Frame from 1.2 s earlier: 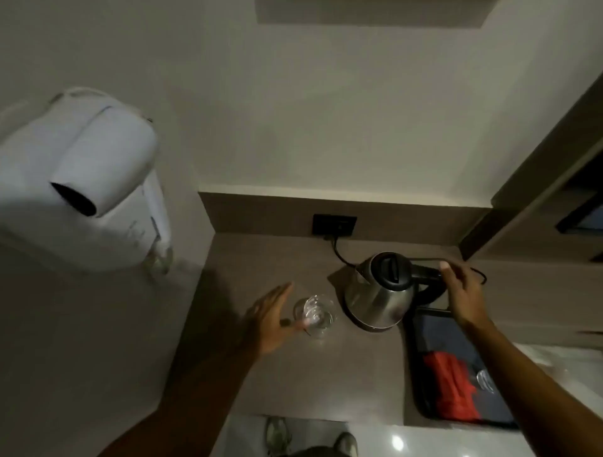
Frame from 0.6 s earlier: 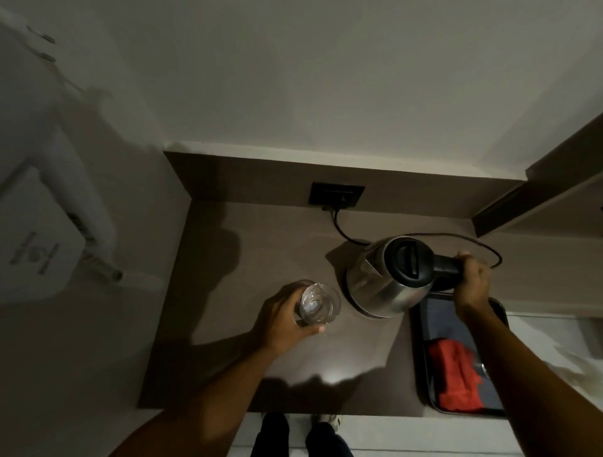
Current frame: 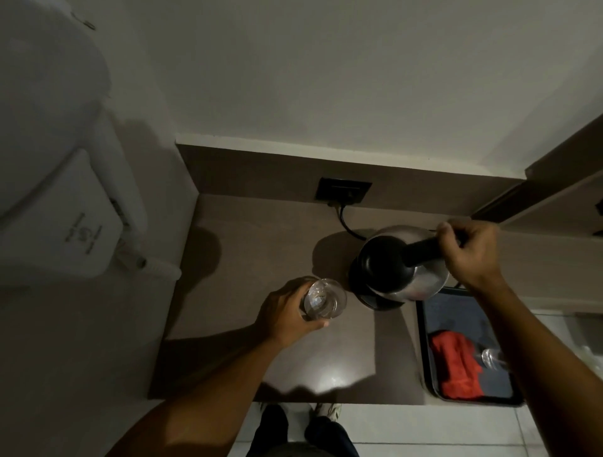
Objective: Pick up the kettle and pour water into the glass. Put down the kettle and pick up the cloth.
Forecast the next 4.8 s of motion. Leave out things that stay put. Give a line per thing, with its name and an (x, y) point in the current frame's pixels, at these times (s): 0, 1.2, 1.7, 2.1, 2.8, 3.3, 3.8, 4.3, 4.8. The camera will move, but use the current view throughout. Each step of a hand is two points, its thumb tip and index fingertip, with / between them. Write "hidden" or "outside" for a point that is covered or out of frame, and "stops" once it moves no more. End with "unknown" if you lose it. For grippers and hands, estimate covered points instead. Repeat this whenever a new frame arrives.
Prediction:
stainless steel electric kettle: (402, 263) (393, 273) (394, 274) (395, 274) (396, 277) (407, 275) (401, 272) stops
clear drinking glass: (324, 300) (325, 299) (324, 300) (324, 300) (324, 300) (324, 300) (325, 300) (308, 301) (262, 276)
red cloth: (458, 365) (458, 365) (458, 365) (458, 365) (458, 365) (458, 365) (458, 365) (458, 365) (445, 344)
left hand: (332, 323)/(316, 281) (330, 323)/(315, 279) (331, 324)/(314, 278) (331, 324)/(315, 279) (330, 326)/(315, 279) (334, 327)/(318, 280) (335, 327)/(319, 280) (317, 330)/(303, 288) (275, 298)/(266, 276)
right hand: (440, 221)/(435, 244) (395, 229)/(419, 249) (392, 229)/(419, 250) (391, 228)/(420, 248) (417, 236)/(425, 259) (479, 261)/(464, 278) (477, 258)/(460, 274) (454, 328)/(463, 321) (439, 374)/(456, 347)

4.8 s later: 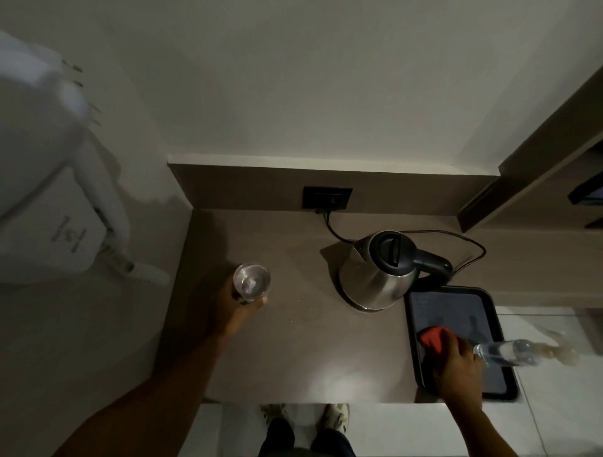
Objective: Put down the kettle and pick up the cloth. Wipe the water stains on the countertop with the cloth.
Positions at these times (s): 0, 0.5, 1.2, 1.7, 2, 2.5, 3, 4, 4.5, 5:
clear drinking glass: (251, 282) (246, 278) (246, 278) (246, 278) (246, 278) (246, 278) (246, 278) (246, 278) (245, 279) (271, 298)
red cloth: (434, 341) (342, 346) (308, 338) (325, 347) (305, 362) (300, 371) (293, 323) (278, 404) (428, 350) (437, 356)
left hand: (264, 302)/(255, 282) (254, 328)/(225, 309) (258, 333)/(241, 308) (255, 330)/(239, 306) (254, 332)/(238, 307) (254, 334)/(240, 307) (254, 333)/(240, 307) (256, 335)/(240, 310) (266, 302)/(221, 280) (294, 316)/(265, 291)
right hand: (431, 371)/(446, 343) (340, 377)/(346, 333) (308, 364)/(304, 336) (325, 364)/(319, 339) (309, 376)/(304, 354) (309, 390)/(296, 362) (285, 344)/(298, 317) (282, 409)/(272, 396) (423, 357)/(436, 334) (440, 367)/(453, 347)

